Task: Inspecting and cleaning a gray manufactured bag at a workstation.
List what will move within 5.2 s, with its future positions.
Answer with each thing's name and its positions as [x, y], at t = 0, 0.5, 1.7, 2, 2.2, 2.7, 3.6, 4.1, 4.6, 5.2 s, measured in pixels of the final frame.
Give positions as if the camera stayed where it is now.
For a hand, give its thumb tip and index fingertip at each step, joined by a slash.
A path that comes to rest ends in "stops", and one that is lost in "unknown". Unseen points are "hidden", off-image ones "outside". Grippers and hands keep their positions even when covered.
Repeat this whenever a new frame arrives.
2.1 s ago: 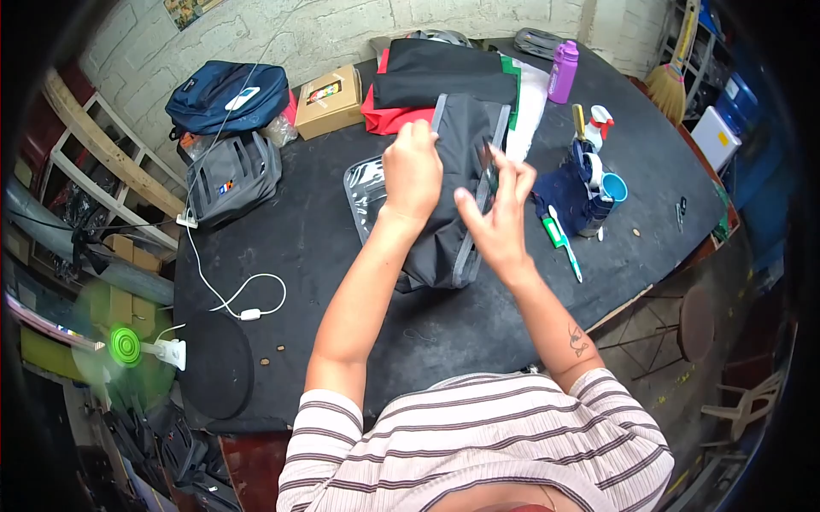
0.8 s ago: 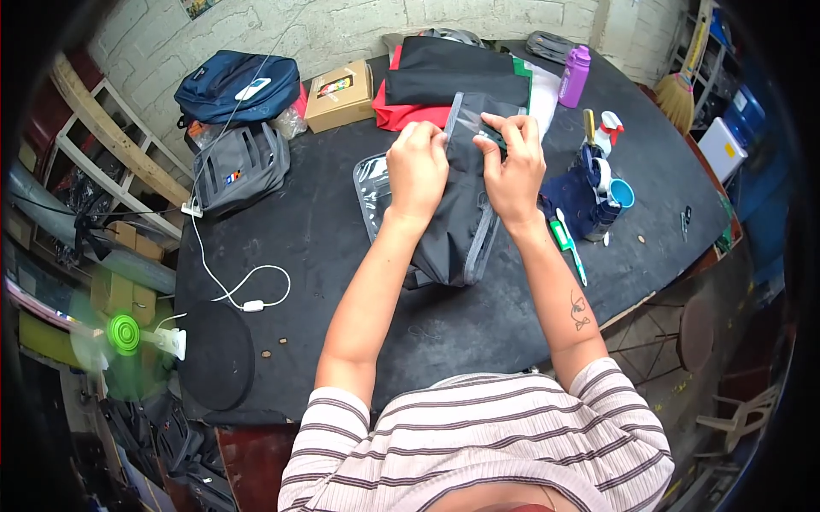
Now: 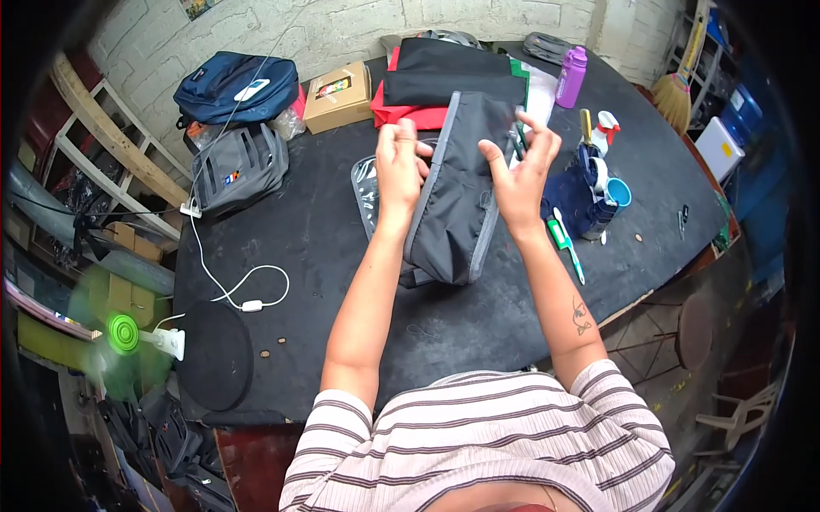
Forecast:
gray bag with clear plastic panel: [459, 189] [478, 187] [472, 187] [473, 189] [473, 184] [477, 188] [471, 190] [484, 188] [421, 196] [425, 216]
green-handled thread snips: [518, 138] [548, 147] [470, 179] [465, 186] [505, 168] [532, 188] [466, 166] [540, 163] [481, 218] [515, 232]
left hand: [411, 122]/[419, 141] [422, 140]/[420, 134] [443, 193]/[437, 168] [444, 193]/[438, 169] [442, 193]/[435, 168] [431, 154]/[428, 154] [436, 155]/[434, 164] [455, 172]/[445, 169] [378, 225]/[362, 213] [454, 265]/[459, 255]
right hand: [485, 144]/[518, 120] [513, 148]/[522, 135] [475, 191]/[473, 168] [476, 194]/[475, 171] [486, 181]/[510, 152] [494, 193]/[525, 159] [477, 177]/[471, 150] [501, 160]/[529, 134] [464, 242]/[453, 225] [495, 233]/[499, 233]

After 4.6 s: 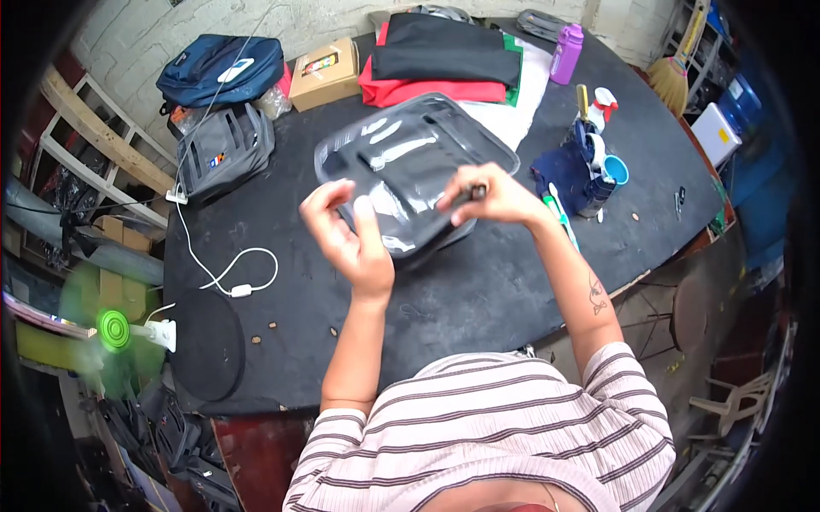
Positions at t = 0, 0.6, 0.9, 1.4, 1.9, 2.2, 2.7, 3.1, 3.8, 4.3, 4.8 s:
gray bag with clear plastic panel: [413, 169] [417, 191] [417, 191] [416, 190] [416, 190] [415, 191] [409, 185] [435, 146] [433, 160] [431, 162] [437, 155]
green-handled thread snips: [477, 192] [511, 206] [515, 201] [498, 227] [476, 244] [473, 245] [524, 209] [510, 128] [421, 136] [418, 151] [470, 119]
left hand: [367, 200]/[350, 188] [448, 241]/[453, 231] [451, 239]/[456, 229] [452, 252]/[463, 237] [454, 251]/[457, 243] [454, 251]/[455, 244] [455, 236]/[456, 208] [405, 161]/[406, 132] [385, 144]/[383, 149] [391, 150]/[393, 153] [410, 116]/[405, 95]
right hand: [459, 217]/[447, 199] [490, 208]/[494, 208] [491, 210]/[495, 208] [493, 234]/[500, 218] [478, 251]/[488, 246] [475, 251]/[483, 247] [503, 208]/[521, 203] [458, 157]/[494, 123] [429, 152]/[429, 117] [427, 159]/[426, 140] [456, 133]/[482, 99]

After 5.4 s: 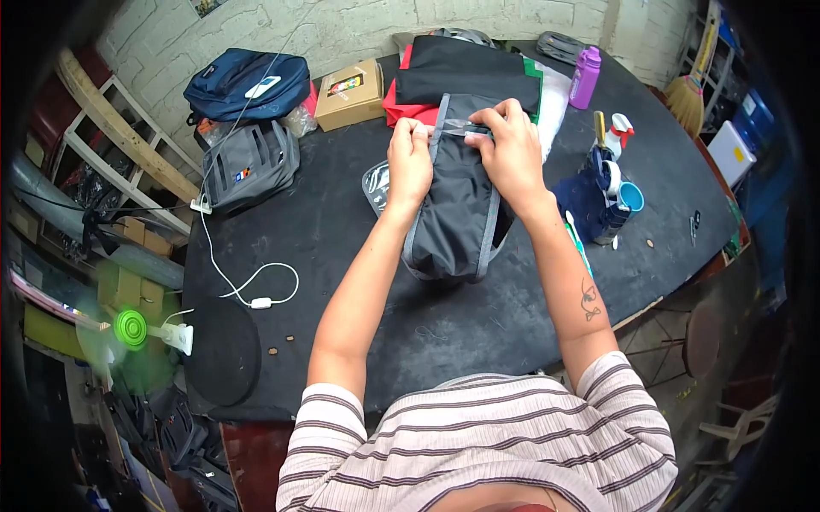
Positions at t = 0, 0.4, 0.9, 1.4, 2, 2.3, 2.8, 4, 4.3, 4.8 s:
gray bag with clear plastic panel: [461, 189] [458, 189] [459, 191] [459, 192] [456, 191] [452, 190] [469, 190] [453, 185] [458, 185] [447, 157]
green-handled thread snips: [468, 129] [454, 132] [448, 141] [452, 149] [462, 140] [496, 136] [533, 149] [446, 166] [455, 159] [526, 135]
left hand: [418, 124]/[425, 134] [420, 126]/[428, 134] [423, 126]/[430, 135] [421, 126]/[432, 129] [397, 128]/[403, 130] [405, 129]/[408, 107] [429, 119]/[430, 108] [404, 149]/[413, 158] [394, 156]/[401, 156] [443, 179]/[443, 136]
right hand: [471, 139]/[478, 123] [470, 138]/[475, 126] [469, 145]/[473, 133] [471, 152]/[475, 140] [473, 150]/[479, 135] [481, 147]/[501, 125] [495, 153]/[521, 123] [463, 173]/[462, 151] [471, 163]/[478, 141] [484, 133]/[490, 111]

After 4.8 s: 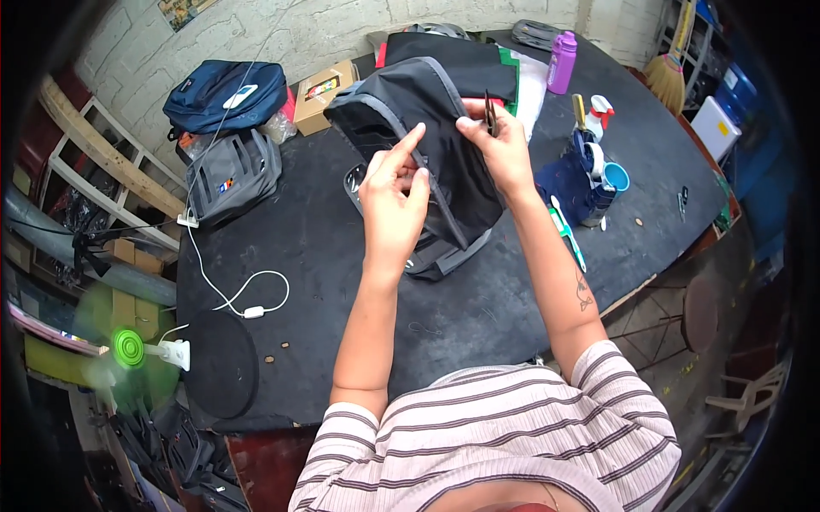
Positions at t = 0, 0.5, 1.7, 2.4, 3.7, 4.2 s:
gray bag with clear plastic panel: [423, 151] [406, 132] [443, 148] [454, 163] [447, 157] [447, 156]
green-handled thread snips: [491, 116] [443, 159] [549, 222] [543, 251] stops
green lighter: [555, 222] [555, 222] [555, 222] [547, 220] [503, 230] [493, 236]
left hand: [420, 172]/[417, 130] [424, 150]/[410, 111] [458, 179]/[455, 140] [471, 200]/[485, 176] [459, 206]/[474, 184] [453, 209]/[469, 187]
right hand: [458, 124]/[463, 101] [454, 173]/[451, 145] [530, 224]/[539, 210] [543, 224]/[554, 210] [479, 225]/[493, 218] [471, 231]/[484, 224]

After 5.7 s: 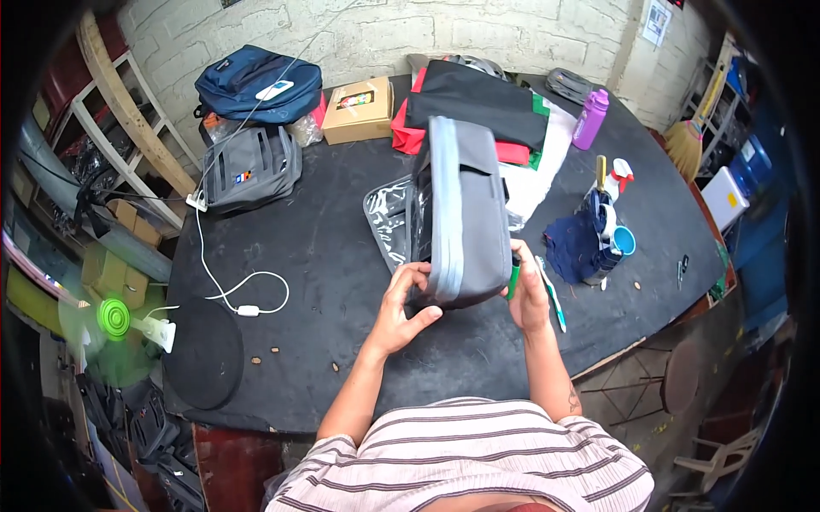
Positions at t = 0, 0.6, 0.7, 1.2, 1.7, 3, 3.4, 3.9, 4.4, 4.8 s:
gray bag with clear plastic panel: [461, 211] [456, 229] [461, 231] [457, 250] [467, 201] [424, 232] [428, 235] [457, 261] [459, 268] [457, 273]
green-handled thread snips: [554, 309] [554, 309] [554, 309] [554, 309] [554, 309] [554, 309] [515, 289] [495, 253] [461, 196] [437, 233]
green lighter: [512, 279] [514, 287] [518, 292] [513, 327] [521, 274] [573, 289] stops
left hand: [440, 310]/[427, 290] [444, 253]/[437, 198] [449, 246]/[444, 188] [453, 205]/[425, 176] [463, 290]/[450, 258] [345, 238]/[347, 228] [400, 178]/[409, 169] [406, 198]/[405, 208] [407, 226]/[406, 225] [405, 232]/[403, 237]
right hand: [516, 265]/[499, 247] [491, 290]/[495, 266] [493, 296]/[497, 272] [489, 333]/[495, 306] [495, 271]/[500, 256] [517, 274]/[524, 262] [518, 291]/[523, 280] [593, 247]/[595, 245] [438, 200]/[450, 189] [435, 241]/[439, 227]

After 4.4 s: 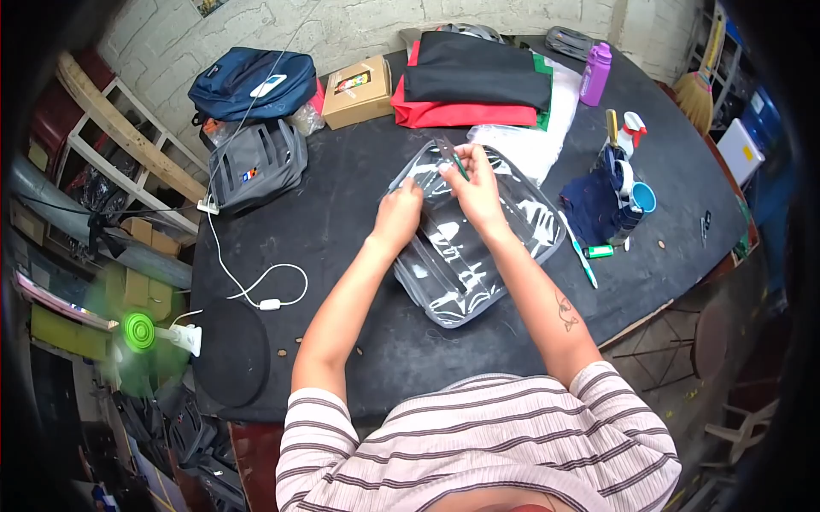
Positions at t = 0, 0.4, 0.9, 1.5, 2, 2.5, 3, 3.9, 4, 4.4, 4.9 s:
green-handled thread snips: [455, 161] [442, 205] [430, 206] [436, 199] [497, 195] [469, 208] [425, 213] [416, 216] [416, 218] [417, 214] [418, 227]
left hand: [416, 201]/[415, 200] [416, 207]/[414, 212] [411, 200]/[409, 206] [391, 190]/[393, 195] [391, 212]/[399, 203] [403, 217]/[400, 213] [402, 216]/[405, 206] [399, 206]/[397, 209] [397, 208]/[397, 211] [394, 202]/[395, 208] [394, 216]/[393, 207]
right hand: [442, 171]/[454, 158] [446, 213]/[448, 199] [442, 211]/[440, 202] [448, 206]/[448, 191] [491, 200]/[498, 183] [462, 215]/[472, 201] [434, 220]/[438, 213] [426, 221]/[428, 215] [425, 222]/[429, 216] [427, 218]/[431, 213] [422, 233]/[427, 227]

